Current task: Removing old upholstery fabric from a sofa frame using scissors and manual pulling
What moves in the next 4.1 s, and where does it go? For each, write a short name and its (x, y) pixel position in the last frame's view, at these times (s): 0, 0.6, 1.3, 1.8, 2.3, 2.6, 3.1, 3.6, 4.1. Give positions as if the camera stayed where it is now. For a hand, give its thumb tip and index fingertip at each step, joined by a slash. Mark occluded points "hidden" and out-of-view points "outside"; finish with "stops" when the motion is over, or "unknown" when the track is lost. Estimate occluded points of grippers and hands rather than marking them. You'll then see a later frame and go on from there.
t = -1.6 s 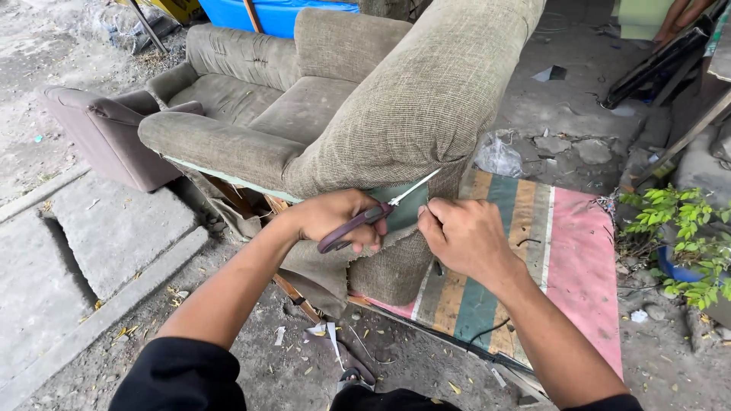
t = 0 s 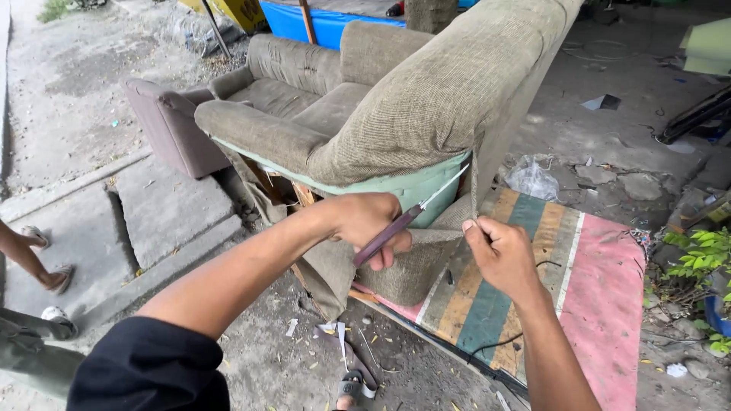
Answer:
purple-handled scissors: (411, 215) (442, 180) (372, 368) (389, 353) (380, 382) (334, 385) (522, 111) (538, 68) (544, 90)
olive upholstery fabric: (383, 260) (387, 253) (394, 242) (404, 238) (415, 233) (423, 229) (445, 226) (459, 226) (449, 228)
left hand: (412, 250)/(397, 258) (434, 212)/(424, 219) (381, 385)/(375, 386) (390, 359)/(381, 381) (399, 394)/(386, 394) (363, 386)/(338, 391) (446, 98)/(546, 63) (513, 113)/(508, 100) (505, 133)/(502, 112)
right hand: (468, 226)/(485, 256) (478, 232)/(495, 263) (470, 163)/(480, 177) unknown

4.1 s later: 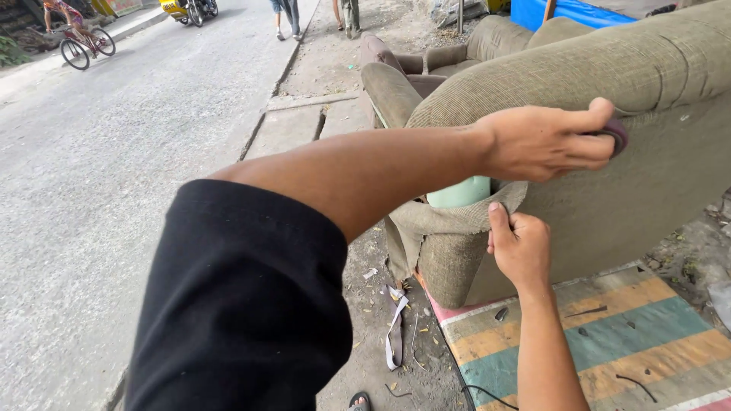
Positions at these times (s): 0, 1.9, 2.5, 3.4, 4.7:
purple-handled scissors: (611, 131) (385, 384) (404, 376) (392, 315) (558, 181)
olive upholstery fabric: (445, 223) (446, 238) (449, 241) (450, 238) (436, 245)
left hand: (538, 159)/(555, 140) (381, 388)/(375, 383) (393, 377)/(385, 367) (418, 329)/(405, 326) (497, 194)/(521, 186)
right hand: (494, 207)/(491, 249) (509, 231)/(504, 262) (513, 241)/(519, 276) (492, 248)/(498, 247) (469, 240)/(460, 259)

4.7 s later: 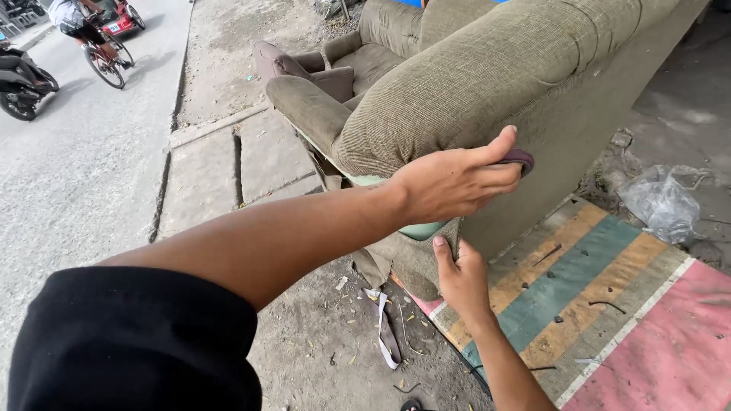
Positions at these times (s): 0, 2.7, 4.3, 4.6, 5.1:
right hand: (442, 239)/(439, 260) (502, 187)/(512, 188) (448, 210)/(477, 194) (450, 211)/(482, 203) (474, 214)/(476, 220)

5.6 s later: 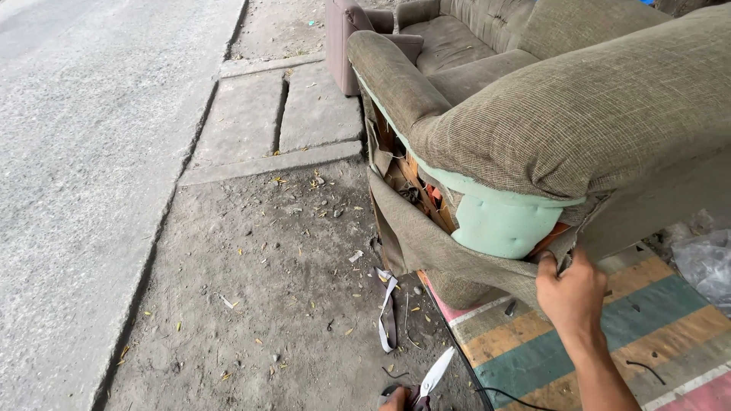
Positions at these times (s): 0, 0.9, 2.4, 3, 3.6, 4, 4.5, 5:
purple-handled scissors: (426, 388) (412, 380) (550, 285) (504, 304) (518, 280) (560, 284) (563, 252) (548, 257)
olive upholstery fabric: (474, 268) (461, 268) (467, 270) (482, 275) (540, 289) (558, 303) (493, 311) (457, 272)
left hand: (426, 397)/(413, 401) (431, 394)/(431, 392) (560, 313)/(551, 307) (507, 336)/(497, 325) (508, 310)/(479, 310) (546, 326)/(529, 346) (544, 282)/(529, 285) (540, 288)/(523, 292)
right hand: (549, 257)/(557, 272) (546, 260)/(568, 259) (569, 258)/(578, 281) (560, 247)/(578, 259) (565, 243)/(581, 273) (568, 246)/(579, 275) (573, 252)/(584, 276) (573, 250)/(587, 274)

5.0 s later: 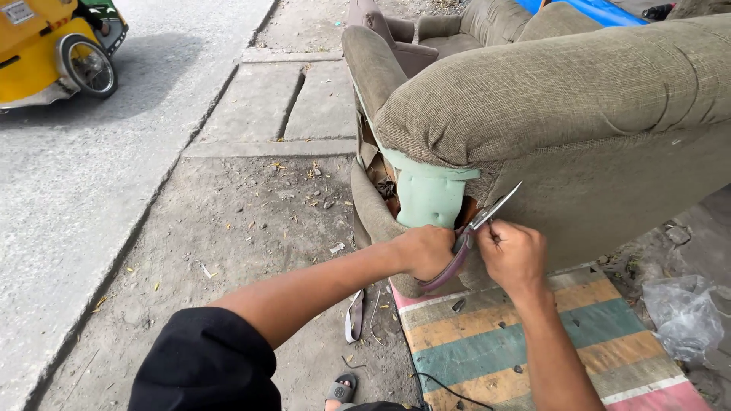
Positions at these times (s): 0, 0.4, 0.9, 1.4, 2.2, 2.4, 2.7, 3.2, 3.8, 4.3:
purple-handled scissors: (468, 232) (424, 241) (425, 226) (440, 263) (519, 179) (523, 189) (535, 196) (515, 197) (509, 213) (491, 243)
olive upholstery fabric: (388, 234) (455, 250) (456, 246) (432, 241) (409, 210) (499, 279) (487, 287) (495, 288) (496, 293) (441, 248)
left hand: (456, 257)/(445, 261) (419, 269)/(403, 256) (419, 262)/(404, 244) (436, 290)/(420, 300) (502, 154)/(522, 173) (513, 169)/(519, 189) (509, 189)/(527, 185) (497, 196)/(528, 188) (496, 200)/(500, 214) (474, 221)/(491, 224)
right hand: (488, 227)/(496, 249) (487, 218)/(500, 246) (481, 217)/(493, 236) (487, 226)/(501, 247) (510, 246)/(528, 260) (504, 249)/(513, 266) (495, 249)/(507, 252) (486, 242)/(509, 262) (512, 263)/(524, 285) (498, 289)/(503, 321)

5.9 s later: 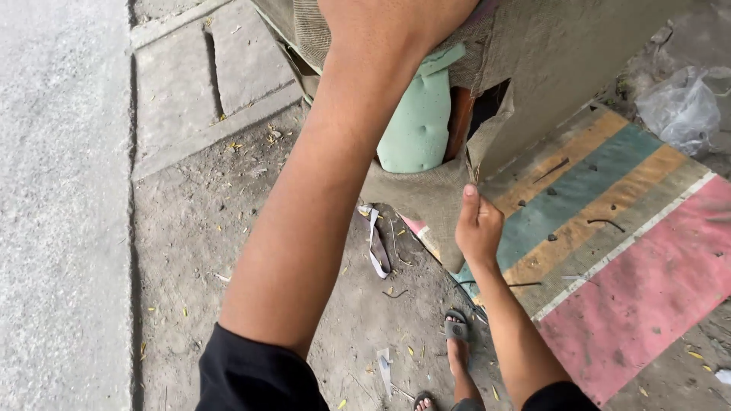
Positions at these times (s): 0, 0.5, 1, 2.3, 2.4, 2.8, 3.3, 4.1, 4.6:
purple-handled scissors: hidden outside outside (542, 79) (578, 60) outside (719, 25) outside hidden
olive upholstery fabric: (434, 200) (438, 194) (451, 186) (484, 175) (493, 171) (524, 161) (521, 158) (559, 121) (541, 146)
right hand: (469, 184)/(465, 221) (472, 90)/(511, 97) (485, 100)/(500, 132) (517, 146)/(517, 182) (522, 161)/(521, 197) (504, 198)/(515, 235) (518, 196)/(522, 229) (483, 163)/(491, 155) (475, 175)/(493, 175)

